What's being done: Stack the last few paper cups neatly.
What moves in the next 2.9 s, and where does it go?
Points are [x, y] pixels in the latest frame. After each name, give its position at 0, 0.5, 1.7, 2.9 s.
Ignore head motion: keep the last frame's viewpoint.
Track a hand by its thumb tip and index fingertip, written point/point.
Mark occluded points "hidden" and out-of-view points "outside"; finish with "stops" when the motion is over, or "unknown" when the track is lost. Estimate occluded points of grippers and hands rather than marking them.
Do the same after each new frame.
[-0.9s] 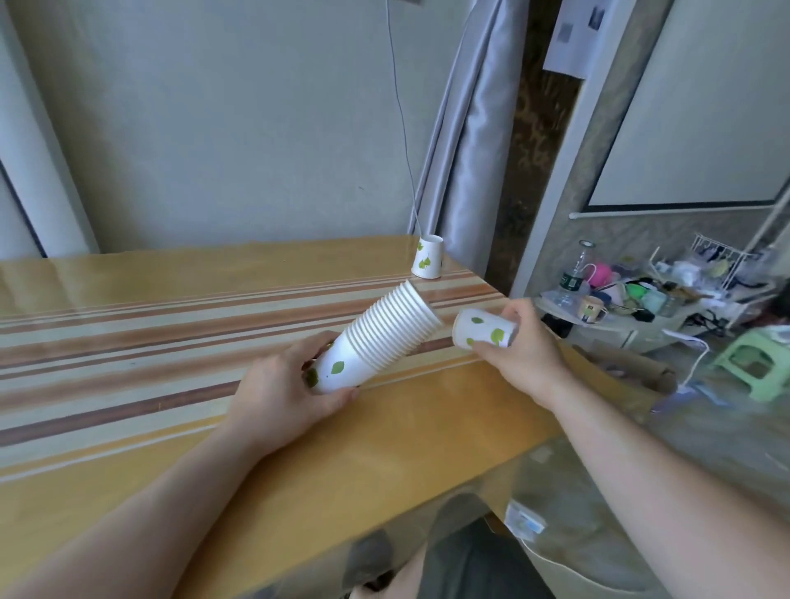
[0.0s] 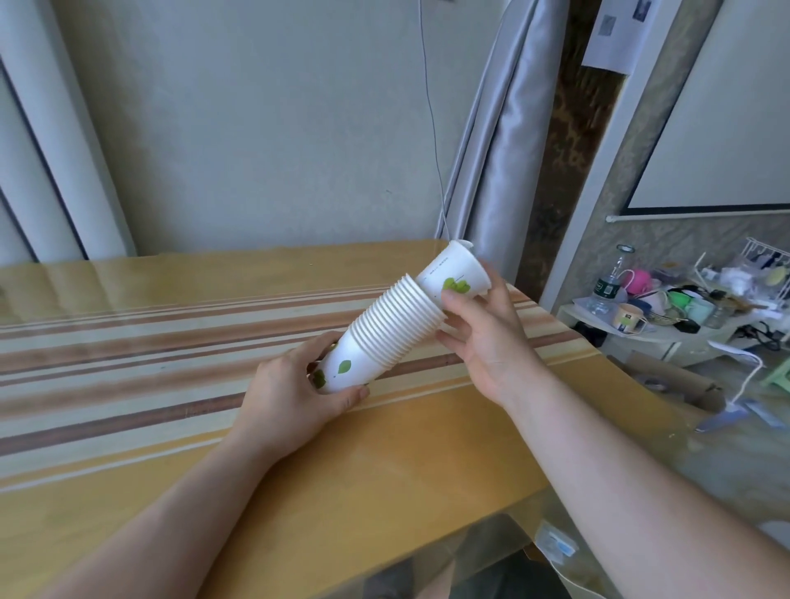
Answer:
stack of white paper cups: [377, 336] [323, 295] [321, 298] [303, 262]
white paper cup with green leaves: [456, 262] [456, 262] [417, 241] hidden
left hand: [363, 392]/[347, 335] [323, 350]/[296, 305] [321, 351]/[299, 311] [282, 357]/[259, 312]
right hand: [437, 297]/[463, 261] [452, 313]/[460, 281] [404, 247]/[436, 221] [286, 309]/[303, 277]

